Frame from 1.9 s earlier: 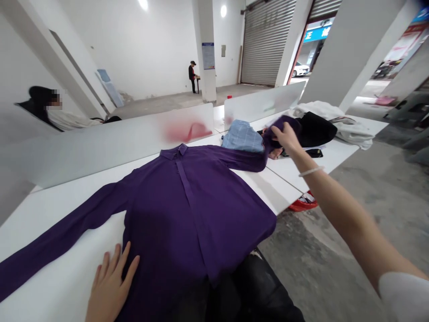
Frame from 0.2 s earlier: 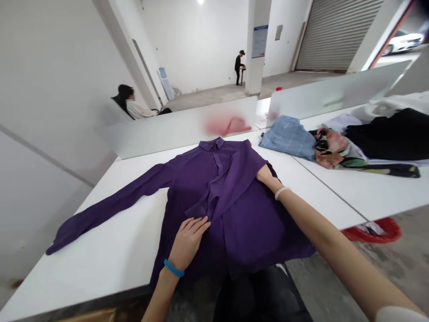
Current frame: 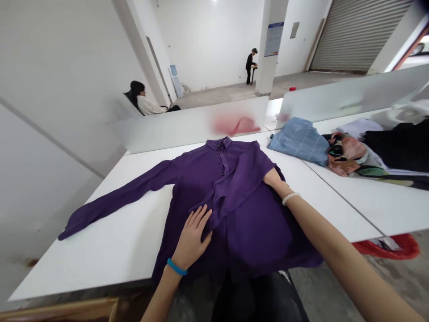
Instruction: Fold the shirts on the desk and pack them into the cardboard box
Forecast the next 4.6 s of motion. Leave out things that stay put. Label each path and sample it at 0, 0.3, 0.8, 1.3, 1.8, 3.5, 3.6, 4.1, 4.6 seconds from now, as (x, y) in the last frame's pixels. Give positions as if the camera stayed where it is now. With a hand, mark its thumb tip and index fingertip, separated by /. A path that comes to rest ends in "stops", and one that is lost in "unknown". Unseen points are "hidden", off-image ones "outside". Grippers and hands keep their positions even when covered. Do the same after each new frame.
left hand: (206, 229)/(213, 212) (190, 228)/(210, 215) (189, 231)/(204, 220) (60, 229)/(71, 228) (64, 202)/(61, 204) unknown
right hand: (259, 169)/(253, 165) (258, 170)/(254, 163) (259, 170)/(254, 163) (261, 172)/(264, 178) (225, 208)/(216, 200) (268, 202)/(262, 198) (264, 202)/(257, 197) (251, 175)/(246, 169) (253, 159)/(257, 153)

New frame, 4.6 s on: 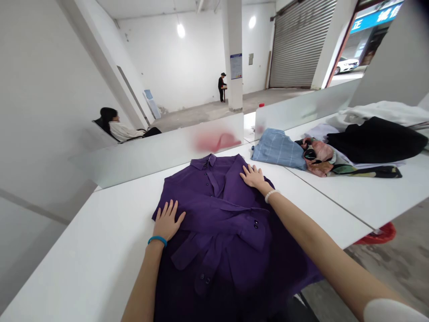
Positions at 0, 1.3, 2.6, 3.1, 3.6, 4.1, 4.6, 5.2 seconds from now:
purple button-up shirt: (216, 222) (222, 219) (223, 229) (235, 262) (228, 236) (221, 210) (227, 223) (227, 223)
left hand: (184, 213)/(177, 202) (234, 228)/(229, 211) outside unknown
right hand: (241, 173)/(244, 166) (253, 168)/(250, 162) (317, 281)/(304, 273) outside/(379, 301) unknown

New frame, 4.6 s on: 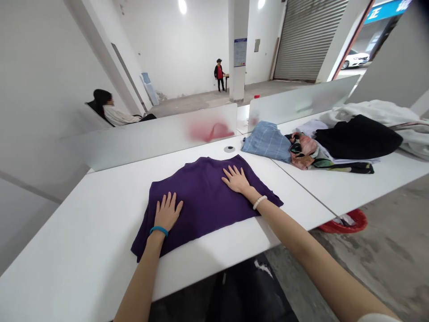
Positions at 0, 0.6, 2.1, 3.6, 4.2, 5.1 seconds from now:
purple button-up shirt: (203, 199) (203, 199) (201, 215) (203, 237) (191, 229) (206, 262)
left hand: (181, 201)/(176, 193) (195, 205)/(192, 197) (255, 233)/(250, 215) (173, 231)/(185, 209) (155, 273)/(145, 254) (184, 216)/(176, 213)
right hand: (223, 178)/(224, 169) (228, 186)/(229, 176) (249, 179)/(243, 173) (221, 211)/(222, 195) (191, 280)/(183, 264) (245, 286)/(241, 270)

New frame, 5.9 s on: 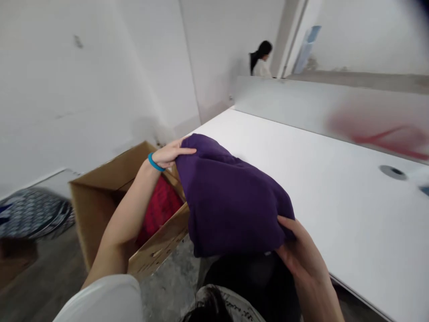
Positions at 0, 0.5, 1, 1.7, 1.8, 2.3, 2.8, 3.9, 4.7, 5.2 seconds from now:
purple button-up shirt: (231, 201) (144, 191) (153, 195) (151, 197) (150, 197) (151, 197) hidden hidden hidden hidden
blue checked shirt: (425, 190) (425, 190) (425, 190) (425, 190) (425, 190) (425, 190) (425, 190) outside (377, 149) (334, 153)
right hand: (275, 215)/(274, 214) (175, 199)/(176, 193) (176, 192)/(176, 194) (170, 206)/(175, 210) (170, 206)/(175, 210) (197, 212)/(189, 207) (346, 267)/(339, 266) outside unknown

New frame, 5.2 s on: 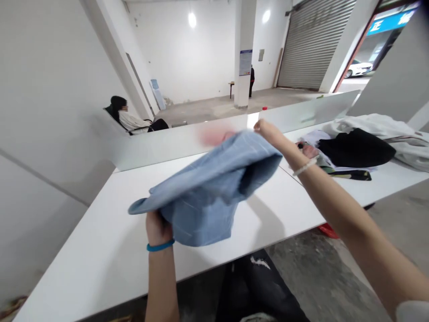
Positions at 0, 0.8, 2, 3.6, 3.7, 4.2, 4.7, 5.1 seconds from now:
blue checked shirt: (209, 186) (224, 205) (234, 196) (234, 232) (237, 225) (250, 224) (215, 187) (229, 207)
left hand: (156, 196)/(164, 190) (204, 221)/(202, 214) (213, 239)/(216, 229) (192, 240)/(193, 230) (206, 202)/(206, 195) (216, 194)/(213, 197) (159, 106)/(153, 101) (223, 222)/(226, 209)
right hand: (252, 125)/(255, 128) (242, 212)/(238, 219) (267, 199)/(265, 183) (290, 204)/(284, 202) (284, 212)/(283, 208) (307, 199)/(300, 196) (261, 108)/(257, 112) (232, 194)/(230, 183)

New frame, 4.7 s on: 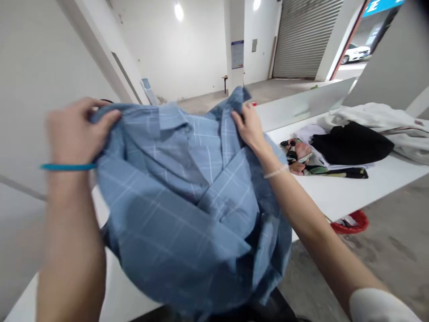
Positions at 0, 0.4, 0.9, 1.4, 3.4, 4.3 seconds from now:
blue checked shirt: (194, 201) (214, 221) (214, 215) (216, 213) (214, 221) (218, 229)
left hand: (105, 121)/(106, 112) (207, 239)/(210, 223) (231, 224)/(229, 218) (61, 282)/(46, 280) outside/(170, 316) (150, 302)/(149, 298)
right hand: (237, 110)/(235, 114) (219, 203)/(217, 190) (215, 190)/(212, 185) (198, 229)/(189, 222) (293, 232)/(291, 229) (314, 267)/(310, 258)

